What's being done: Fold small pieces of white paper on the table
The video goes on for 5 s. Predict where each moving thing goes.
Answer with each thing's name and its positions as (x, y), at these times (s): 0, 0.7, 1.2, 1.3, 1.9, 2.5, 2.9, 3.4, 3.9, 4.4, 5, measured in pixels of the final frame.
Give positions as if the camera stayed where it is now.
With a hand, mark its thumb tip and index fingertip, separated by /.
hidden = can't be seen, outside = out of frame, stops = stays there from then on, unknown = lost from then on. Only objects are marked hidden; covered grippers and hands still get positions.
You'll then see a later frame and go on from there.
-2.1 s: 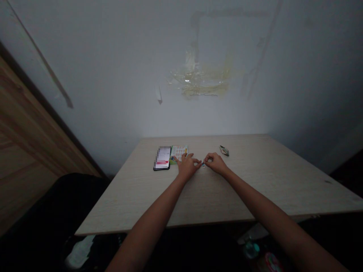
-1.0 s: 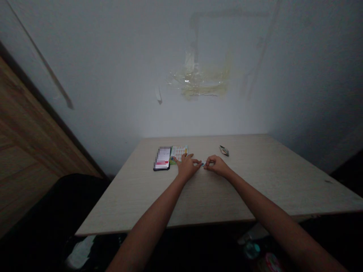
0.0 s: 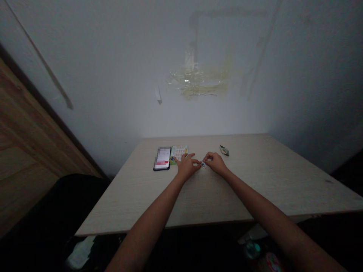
left hand: (201, 165)/(201, 163) (201, 165)/(201, 164) (200, 164)/(200, 161) (199, 162)/(199, 159) (199, 165)/(197, 163) (198, 163)/(197, 162) (198, 161)/(197, 162) (199, 159)/(198, 155) (197, 162)/(198, 162) stops

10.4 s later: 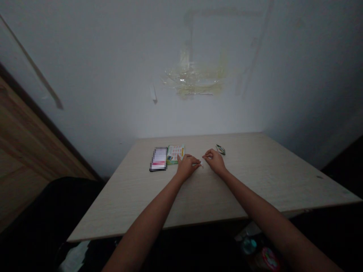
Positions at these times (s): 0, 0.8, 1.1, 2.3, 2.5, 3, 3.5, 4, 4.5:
right hand: (205, 157)/(205, 155) (203, 162)/(203, 159) (203, 163)/(203, 158) (204, 167)/(204, 163) (204, 167)/(205, 163) (203, 165)/(205, 162) (203, 167)/(205, 163) (204, 163)/(206, 161) (203, 160)/(205, 158)

